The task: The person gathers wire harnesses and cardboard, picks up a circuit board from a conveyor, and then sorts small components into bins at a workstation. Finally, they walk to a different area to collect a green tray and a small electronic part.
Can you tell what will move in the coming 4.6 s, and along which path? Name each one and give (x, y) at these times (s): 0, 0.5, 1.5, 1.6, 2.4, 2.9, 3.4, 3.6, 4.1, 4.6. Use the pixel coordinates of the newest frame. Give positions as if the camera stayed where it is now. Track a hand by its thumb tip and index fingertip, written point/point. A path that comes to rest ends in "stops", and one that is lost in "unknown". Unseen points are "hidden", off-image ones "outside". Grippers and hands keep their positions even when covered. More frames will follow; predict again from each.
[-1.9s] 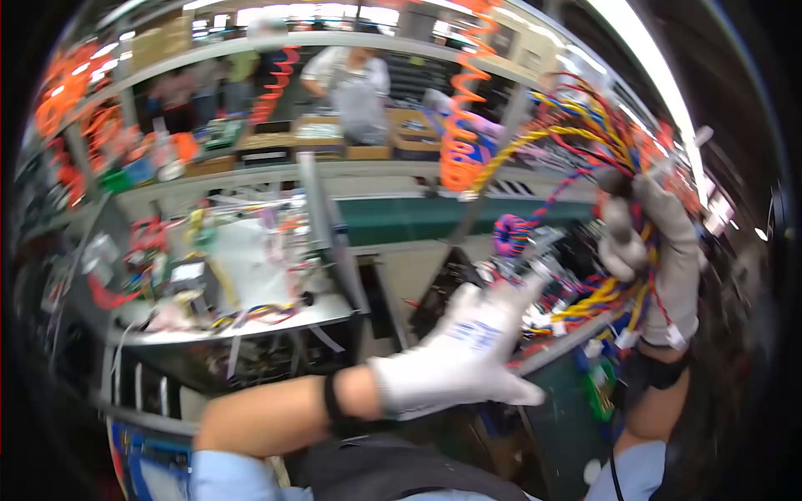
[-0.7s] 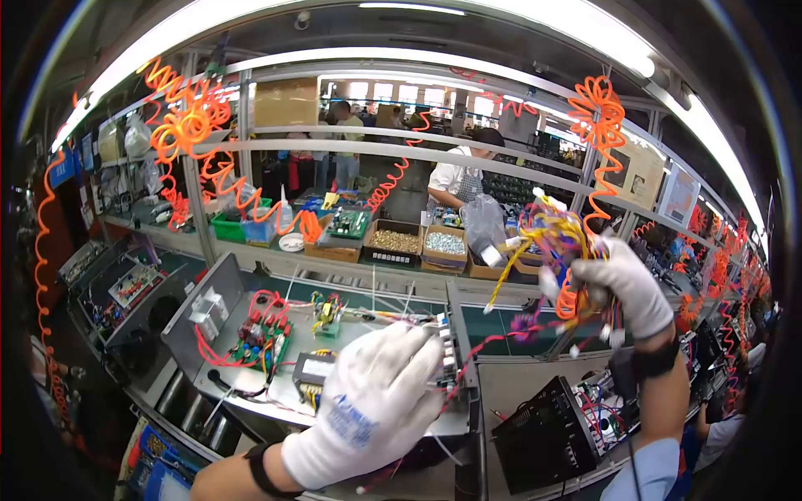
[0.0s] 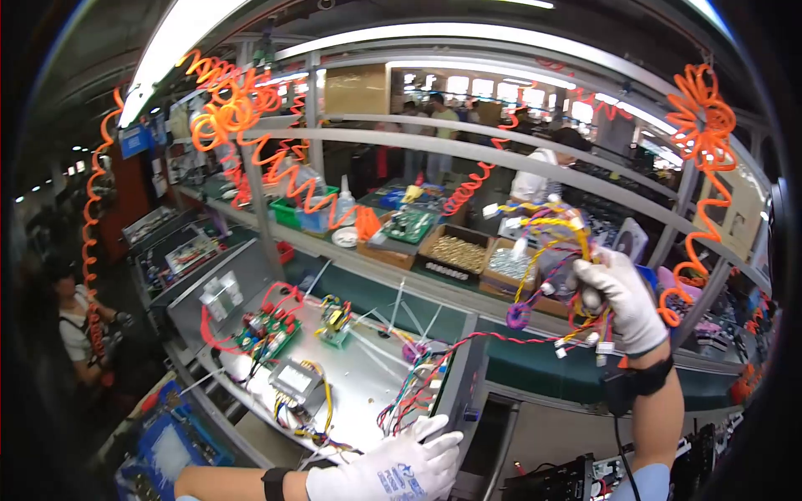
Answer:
multicolored wire harness bundle: (560, 261) (633, 255) (496, 371) (505, 368) (498, 206) (532, 159) (481, 232) (482, 239) (479, 263) (475, 263)
open welding machine with grey control panel: (332, 369) (321, 363) (301, 334) stops
left hand: (437, 483)/(447, 465) (409, 446)/(418, 408) (510, 389)/(513, 384) (511, 375)/(515, 373) (497, 200)/(504, 188) (531, 169)/(537, 156) (483, 233)/(488, 223) (480, 240)/(491, 233) (482, 258)/(486, 251) (539, 474)/(552, 469)
right hand: (583, 264)/(580, 275) (703, 309)/(683, 293) (493, 417)/(496, 392) (496, 424)/(499, 395) (647, 426)/(649, 417) (634, 420)/(634, 413) (630, 435)/(628, 433) (626, 433)/(626, 430) (636, 444)/(635, 434) outside

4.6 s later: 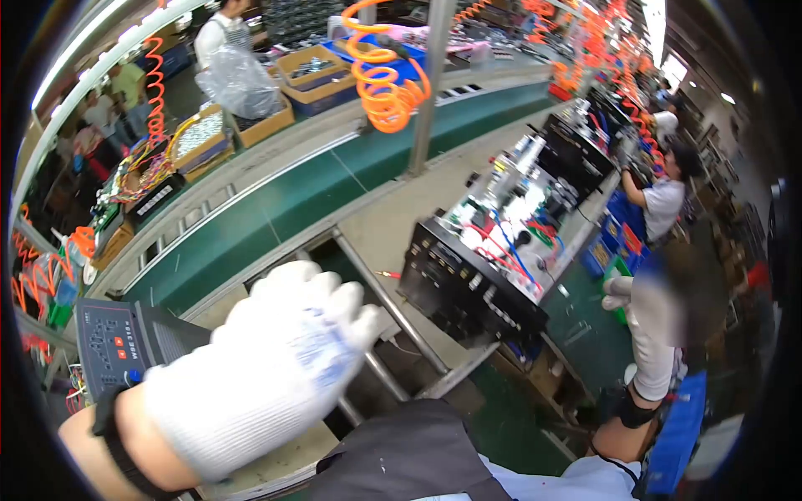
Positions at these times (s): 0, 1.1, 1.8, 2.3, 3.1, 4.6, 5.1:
open black welding machine chassis with capacitors: (495, 250) (564, 268) (573, 258) (549, 251) (527, 279) (515, 276) (512, 252)
round white lid: hidden (645, 371) (663, 346) (651, 346) stops
thin bent wire ties: hidden hidden (598, 300) (598, 300) (598, 300) (598, 300) (596, 281)
left hand: (333, 346)/(345, 322) (527, 330)/(525, 311) (502, 330)/(493, 329) (487, 336)/(474, 309) (460, 326)/(441, 301) (426, 319)/(415, 291) (423, 342)/(393, 321)
right hand: (629, 305)/(617, 290) (675, 343)/(665, 340) (703, 314)/(696, 312) (601, 355)/(595, 359) (603, 349)/(598, 346) (629, 350)/(631, 353) (597, 289)/(608, 286)

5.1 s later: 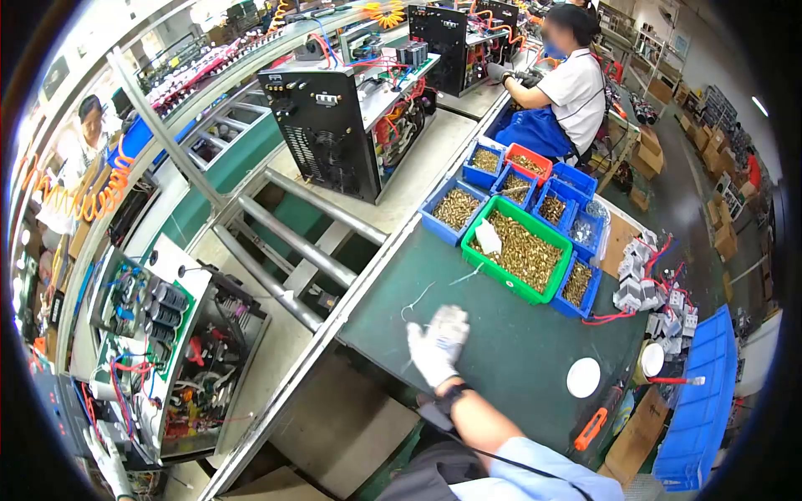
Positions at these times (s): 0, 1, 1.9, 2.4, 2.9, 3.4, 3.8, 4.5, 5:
open black welding machine chassis with capacitors: (157, 357) (159, 352) (156, 356) (156, 356) (156, 356) (156, 356) (156, 356) (148, 380) (153, 403)
small white plastic bag: (487, 238) (487, 238) (487, 238) (486, 235) (545, 211) (551, 193) (525, 267) stops
left hand: (104, 440)/(89, 427) (107, 449)/(93, 438) (109, 438)/(98, 428) (124, 437)/(98, 436) (126, 437)/(98, 437) (125, 438)/(100, 440) (123, 437)/(101, 441) (120, 440)/(93, 431) (125, 445)/(97, 438)
right hand: (411, 326)/(447, 309) (432, 293)/(449, 268) (434, 333)/(442, 306) (501, 236)/(504, 237) (547, 226)/(541, 227) (566, 216)/(557, 217) (426, 346)/(423, 336) (464, 434)/(498, 403) (470, 430)/(498, 396)

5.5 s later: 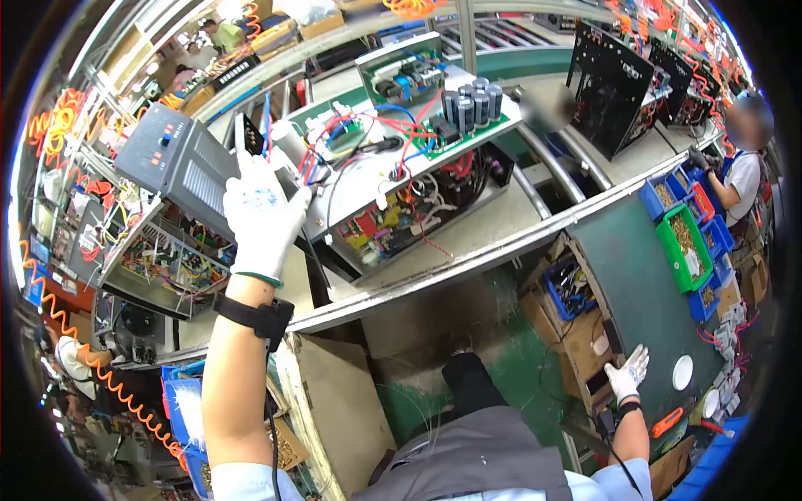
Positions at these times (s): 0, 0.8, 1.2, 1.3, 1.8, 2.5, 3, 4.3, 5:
open black welding machine chassis with capacitors: (382, 163) (388, 138) (382, 133) (386, 130) (380, 134) (377, 152) (375, 174) (339, 175) (339, 175)
left hand: (300, 194)/(255, 159) (294, 181)/(255, 153) (286, 180)/(252, 154) (281, 181)/(248, 155) (273, 182)/(243, 155) (272, 178)/(239, 155) (278, 311)/(235, 282) (295, 461)/(295, 473) (309, 478)/(301, 482)
right hand: (609, 371)/(644, 345) (553, 164)/(538, 165) (516, 113)/(503, 117) (517, 119)/(505, 122) (518, 128)/(504, 130) (521, 135)/(504, 137) (519, 133)/(505, 135) (435, 305)/(437, 311) (273, 379)/(275, 376)

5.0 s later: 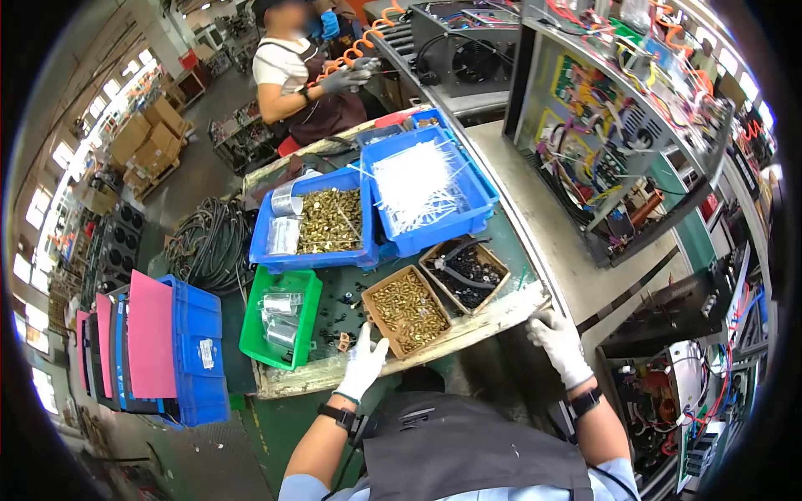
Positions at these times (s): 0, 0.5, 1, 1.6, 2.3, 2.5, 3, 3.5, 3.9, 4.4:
black-handled cutting pliers: (459, 268) (456, 271) (549, 263) (563, 279) stops
cardboard box of black nuts: (465, 272) (465, 272) (465, 272) (463, 274) (496, 296) (496, 294) (496, 295) (497, 295) (496, 293) (514, 319)
left hand: (381, 343)/(366, 326) (404, 297)/(406, 291) (420, 301)/(417, 297) (425, 297)/(414, 302) (384, 293)/(381, 288) (387, 293)/(386, 290) (372, 298)/(372, 291) (419, 305)/(416, 304) (422, 294)/(420, 293) (428, 302)/(428, 300)
right hand: (532, 324)/(530, 319) (466, 281)/(471, 274) (550, 279)/(554, 274) (499, 264)/(501, 255) (529, 303)/(532, 299) (528, 301)/(536, 295) (528, 303)/(535, 296) (530, 303)/(537, 295) (529, 304)/(534, 295) (540, 330)/(538, 333)

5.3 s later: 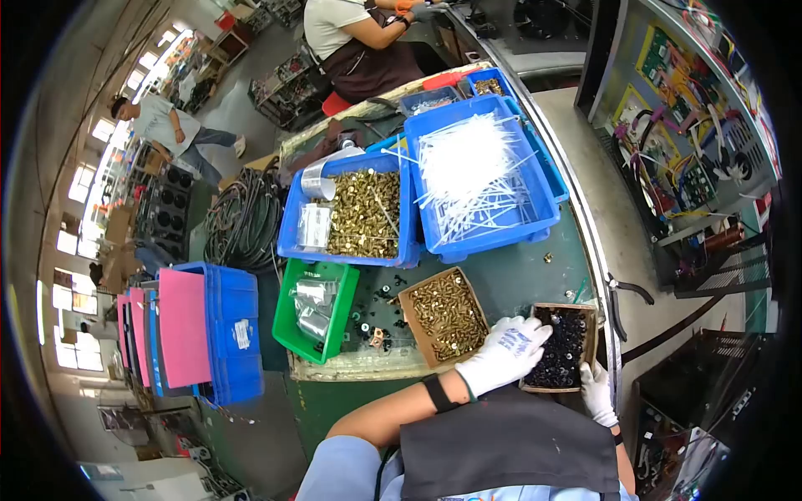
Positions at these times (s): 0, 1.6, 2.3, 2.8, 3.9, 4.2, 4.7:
cardboard box of black nuts: (559, 347) (584, 298) stops
small dark square sheet: hidden hidden hidden outside (591, 381) (579, 220) hidden
left hand: (537, 347)/(539, 330) (516, 396)/(533, 385) outside outside (426, 374)/(427, 358) (398, 352)/(393, 338) (428, 348)/(417, 339)
right hand: (583, 364)/(578, 366) (544, 459)/(547, 452) outside outside (598, 394)/(591, 388) (586, 217)/(584, 225) (525, 242)/(535, 251)

